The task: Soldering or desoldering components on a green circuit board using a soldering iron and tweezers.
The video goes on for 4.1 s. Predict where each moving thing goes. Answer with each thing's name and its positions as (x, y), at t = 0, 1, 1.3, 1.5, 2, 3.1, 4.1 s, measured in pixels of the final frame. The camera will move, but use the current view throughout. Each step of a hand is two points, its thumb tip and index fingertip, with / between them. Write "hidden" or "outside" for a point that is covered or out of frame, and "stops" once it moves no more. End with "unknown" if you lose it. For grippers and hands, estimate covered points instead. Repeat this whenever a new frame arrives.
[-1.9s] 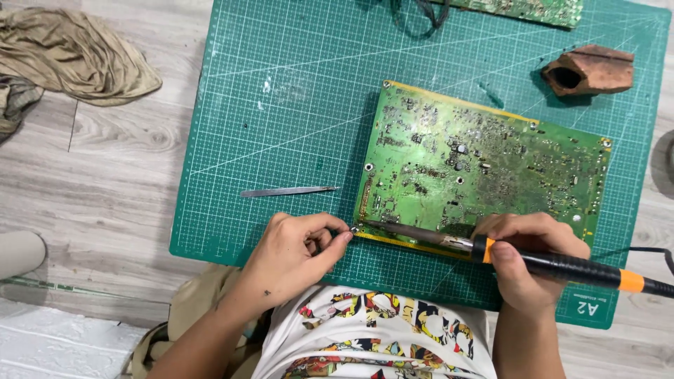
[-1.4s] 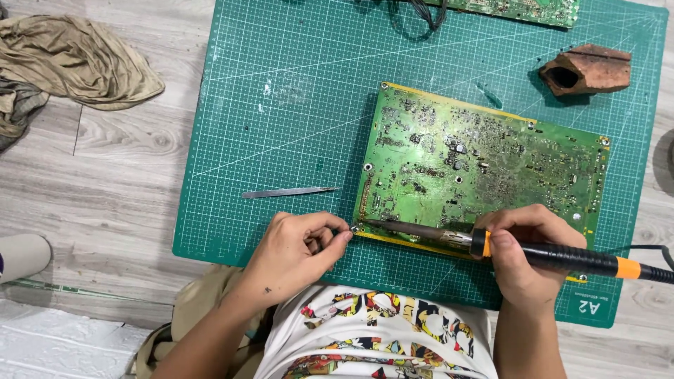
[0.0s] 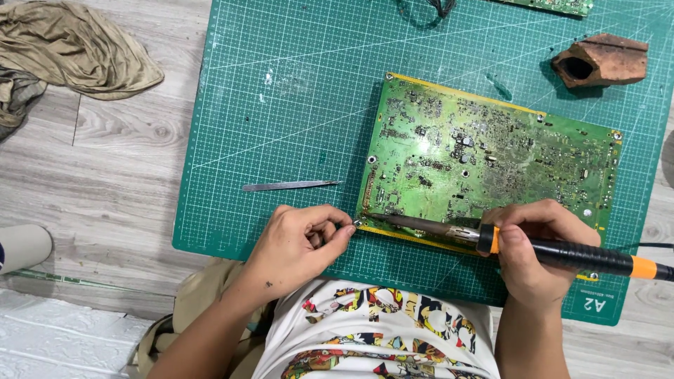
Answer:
large green circuit board with yellow edges: (487, 174) (493, 185) (512, 199) (539, 214) (646, 280) (573, 86) outside
black and orange soldering iron: (508, 243) (623, 267) outside outside outside outside hidden
left hand: (347, 235)/(349, 236) (343, 231)/(348, 232) (364, 271)/(368, 270) (404, 310)/(395, 315) unknown
right hand: (507, 231)/(509, 228) (663, 306)/(655, 260) outside outside outside outside unknown

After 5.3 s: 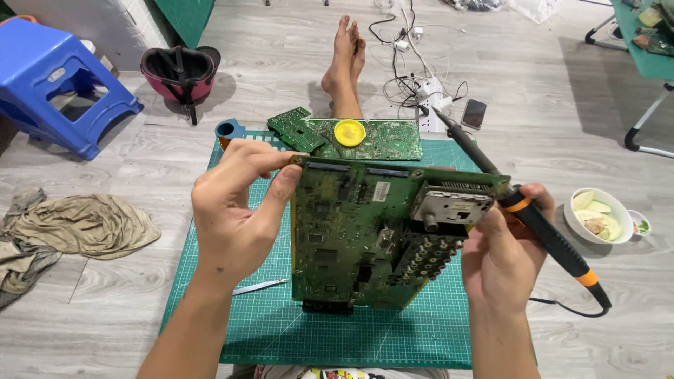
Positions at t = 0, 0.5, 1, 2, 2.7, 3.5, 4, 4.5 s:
large green circuit board with yellow edges: (374, 230) (379, 207) (419, 220) (432, 215) (443, 235) (427, 272) (382, 261) (379, 261)
black and orange soldering iron: (516, 205) (523, 203) (529, 208) outside outside outside outside (660, 335)
left hand: (297, 175)/(296, 161) (298, 172)/(303, 161) (404, 210)/(416, 190) (400, 210)/(426, 185) (417, 228)/(441, 220) (413, 291)/(431, 286) (382, 314)/(393, 310) (383, 305)/(393, 311)
right hand: (487, 212)/(529, 191) (492, 214)/(531, 191) (495, 221)/(535, 194) outside outside outside outside outside/(667, 320)

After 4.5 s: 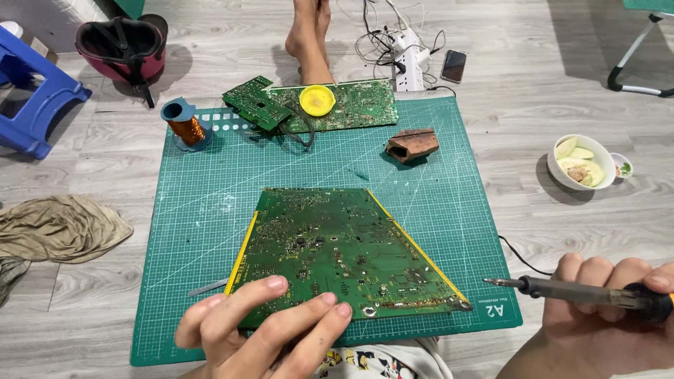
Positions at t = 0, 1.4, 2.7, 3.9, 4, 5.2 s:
large green circuit board with yellow edges: (329, 251) (327, 194) (322, 260) (300, 180) (294, 181) (261, 224)
black and orange soldering iron: (645, 302) (496, 179) (491, 168) (498, 181) (497, 182) (486, 167)
left hand: (335, 301)/(346, 307) (367, 168)/(370, 148) outside (280, 165)/(276, 159) (277, 163)/(269, 159) (148, 218)/(131, 223)
right hand: outside/(653, 285) (516, 177)/(495, 179) (510, 168)/(491, 167) (519, 179)/(502, 195) (518, 180)/(501, 193) (506, 191)/(502, 189)

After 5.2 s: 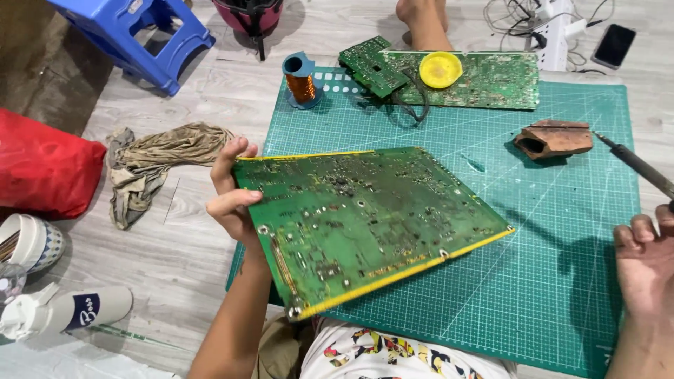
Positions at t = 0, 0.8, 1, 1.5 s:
large green circuit board with yellow edges: (374, 216) (386, 219) (389, 214) (416, 195)
black and orange soldering iron: (661, 183) (651, 177) (655, 180) (652, 205)
left hand: (268, 192)/(252, 193) (329, 214)/(295, 211) (332, 218)/(308, 209) (323, 203)/(334, 188)
right hand: outside outside outside outside/(672, 235)

